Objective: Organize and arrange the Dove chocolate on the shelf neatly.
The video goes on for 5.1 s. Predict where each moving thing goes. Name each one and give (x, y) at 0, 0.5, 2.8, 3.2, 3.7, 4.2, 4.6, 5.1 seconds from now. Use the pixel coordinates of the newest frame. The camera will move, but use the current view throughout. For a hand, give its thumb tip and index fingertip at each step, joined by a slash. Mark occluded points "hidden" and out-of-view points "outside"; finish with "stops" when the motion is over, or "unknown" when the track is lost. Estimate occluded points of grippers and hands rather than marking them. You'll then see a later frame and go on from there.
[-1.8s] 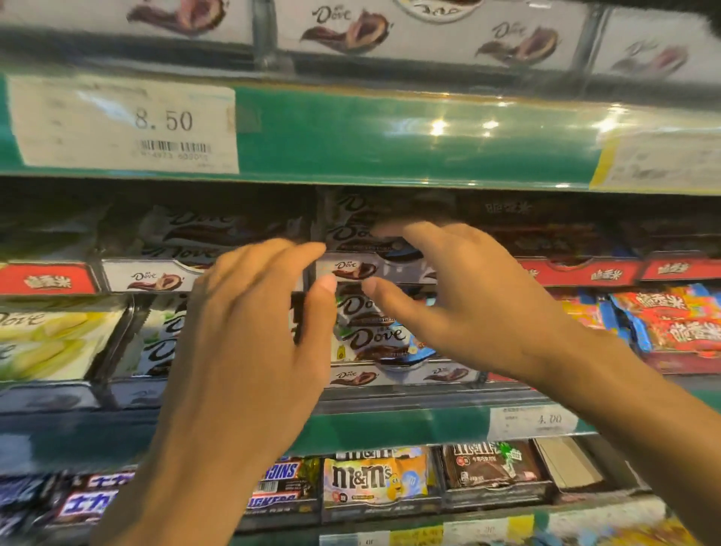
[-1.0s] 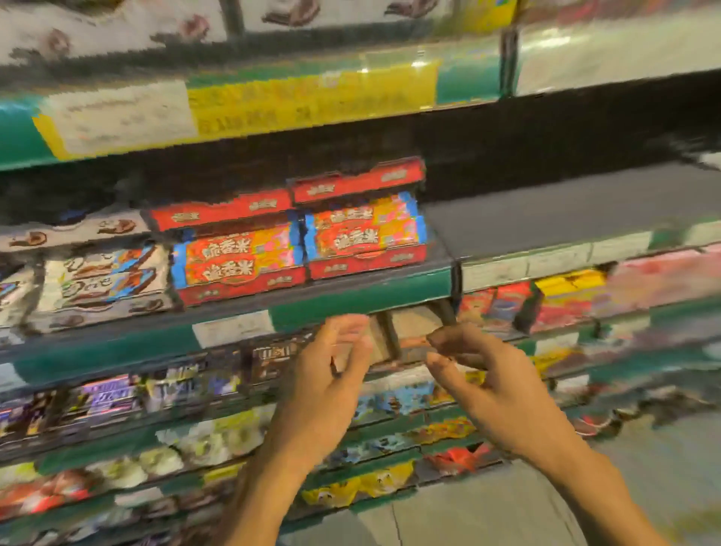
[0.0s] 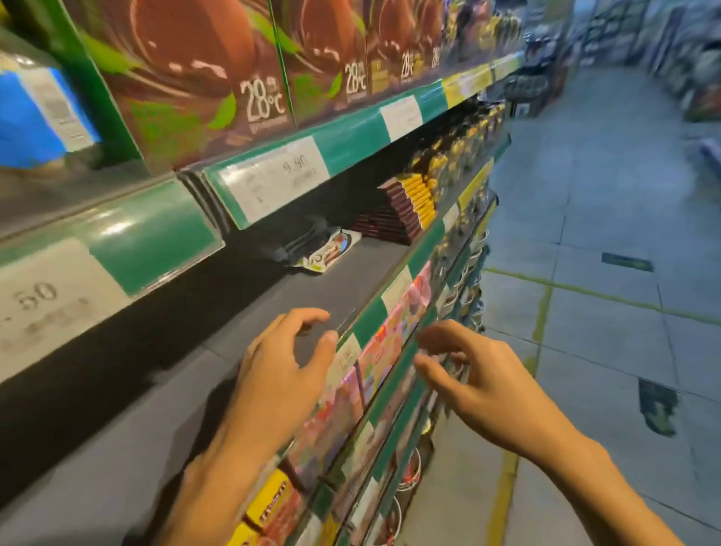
left hand: (334, 332)/(334, 315) (323, 251)/(313, 249) unknown
right hand: (413, 354)/(410, 337) (362, 264)/(355, 248) unknown

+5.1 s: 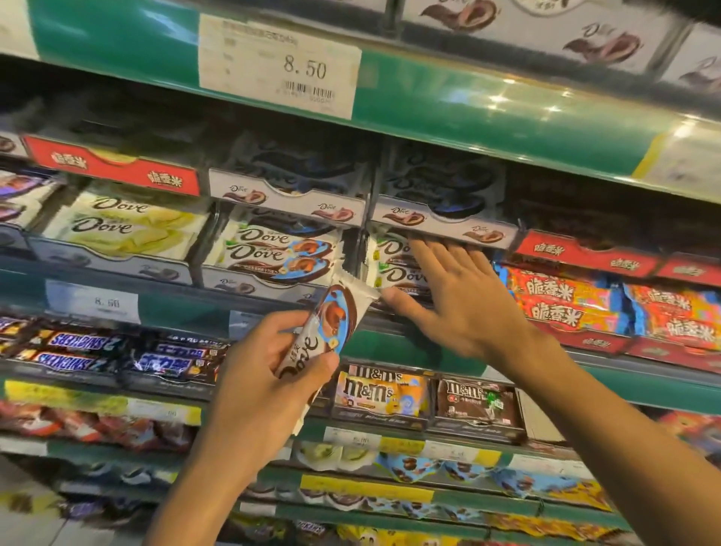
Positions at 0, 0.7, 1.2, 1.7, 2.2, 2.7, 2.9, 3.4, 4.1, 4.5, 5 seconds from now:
white and blue Dove chocolate bar: (321, 341) (341, 329) (348, 330) (346, 333) (363, 323) (392, 314) (414, 274) (412, 270) (393, 276) (398, 279) (398, 279)
white and blue Dove chocolate bar: (402, 276) (410, 278) (406, 273) (408, 280) (419, 279) (419, 279) hidden hidden hidden hidden hidden
left hand: (339, 361)/(327, 324) (353, 352)/(341, 316) (362, 356)/(346, 317) (359, 360)/(345, 323) (364, 347)/(363, 313) (394, 307)/(374, 281) (368, 293)/(363, 267) (361, 304)/(369, 291) (348, 314)/(367, 288) (353, 312)/(367, 288) (554, 426)/(553, 395)
right hand: (389, 287)/(415, 238) (385, 300)/(412, 231) (388, 262)/(413, 250) (380, 312)/(412, 239) (389, 352)/(401, 253) (433, 326)/(425, 293) (449, 303)/(448, 277) (408, 320)/(423, 270) (381, 281)/(409, 244) (402, 291)/(419, 248) (602, 430)/(588, 406)

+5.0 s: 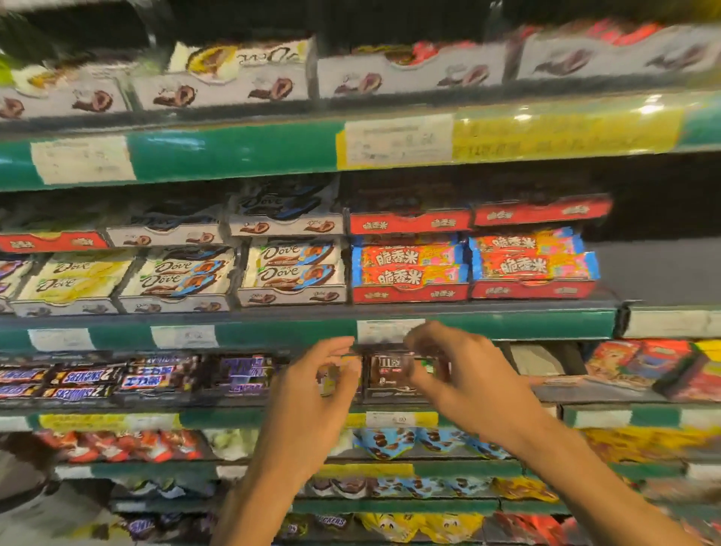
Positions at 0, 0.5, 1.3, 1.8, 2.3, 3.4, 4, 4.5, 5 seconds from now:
white and blue Dove chocolate bar: hidden hidden hidden hidden hidden outside outside outside (358, 530)
white and blue Dove chocolate bar: hidden hidden hidden hidden hidden outside outside outside (529, 371)
left hand: (358, 362)/(362, 339) outside outside unknown
right hand: (401, 359)/(404, 344) outside outside outside outside outside outside outside (479, 390)/(427, 358)

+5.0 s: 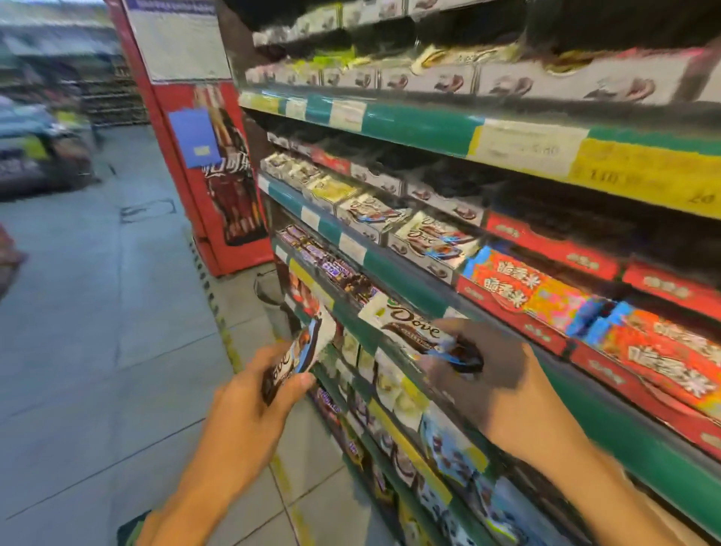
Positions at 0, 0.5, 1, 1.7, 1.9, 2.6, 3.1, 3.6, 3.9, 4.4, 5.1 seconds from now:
white and blue Dove chocolate bar: (299, 355) (344, 259) (366, 231) (399, 237) (400, 240) (419, 242) (435, 249) stops
white and blue Dove chocolate bar: (418, 332) (407, 218) (394, 205) (373, 195) (378, 192) (366, 181) stops
left hand: (311, 379)/(308, 348) (347, 262)/(346, 246) (349, 228)/(366, 212) (371, 229)/(389, 215) (372, 232)/(391, 216) (391, 234)/(410, 210) (391, 237)/(395, 236) (391, 235)/(394, 237) (390, 235)/(395, 235) (388, 237)/(397, 230) (382, 288)/(396, 279)
right hand: (423, 360)/(429, 330) (426, 263)/(433, 234) (421, 253)/(432, 238) (374, 243)/(429, 218) (373, 245)/(437, 215) (395, 241)/(414, 219) (420, 251)/(428, 239) (393, 235)/(438, 214) (386, 237)/(435, 214) (389, 243)/(429, 223) (420, 304)/(438, 298)

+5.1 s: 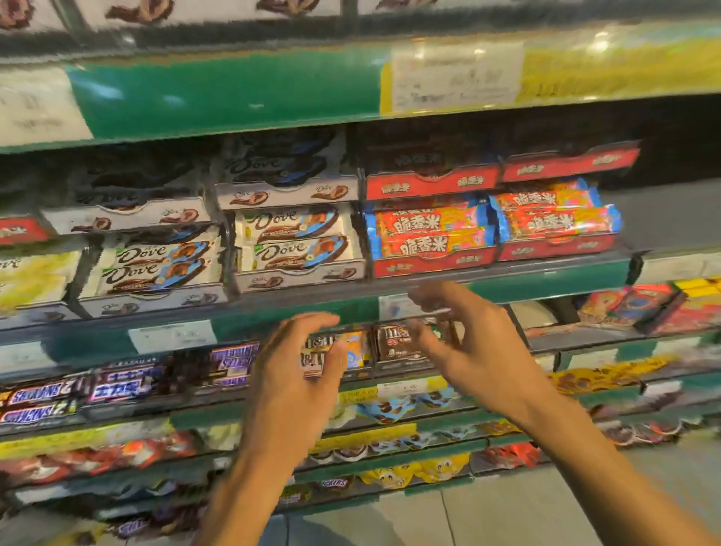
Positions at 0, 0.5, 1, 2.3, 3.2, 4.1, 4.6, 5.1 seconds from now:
white and blue Dove chocolate bar: hidden outside outside outside outside outside outside (146, 402)
white and blue Dove chocolate bar: hidden outside outside outside outside outside (322, 499) (234, 357)
left hand: (343, 344)/(340, 320) outside/(716, 383) outside outside outside outside outside (156, 429)/(137, 397)
right hand: (408, 321)/(407, 300) outside outside outside outside outside/(670, 537) (347, 522)/(319, 494) (249, 381)/(254, 362)

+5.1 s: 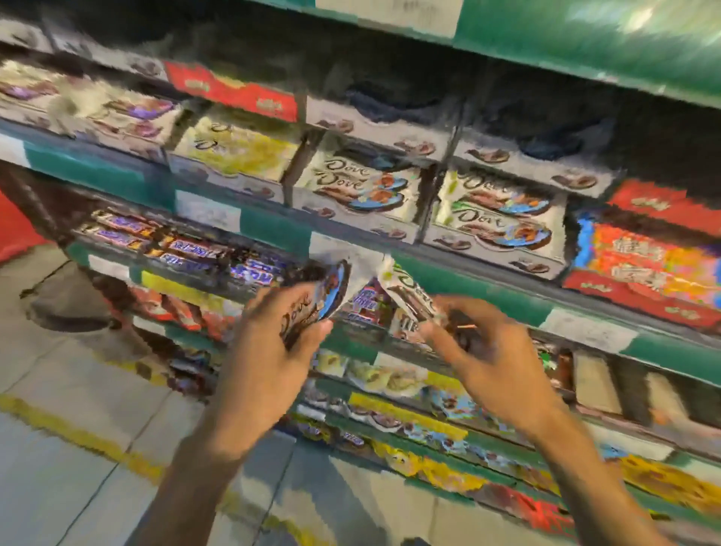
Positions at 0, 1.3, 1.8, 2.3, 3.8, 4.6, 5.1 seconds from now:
white and blue Dove chocolate bar: (321, 299) (404, 216) (407, 215) (411, 213) (489, 206) (498, 211) (496, 221)
white and blue Dove chocolate bar: (412, 297) (486, 215) (483, 218) (486, 218) hidden hidden hidden
left hand: (322, 326)/(314, 291) (389, 233)/(394, 194) unknown
right hand: (424, 326)/(423, 310) (465, 246)/(510, 196) (445, 263)/(494, 205) (441, 239)/(497, 171) (468, 245)/(497, 199) (487, 251)/(491, 239) (489, 256)/(491, 251)

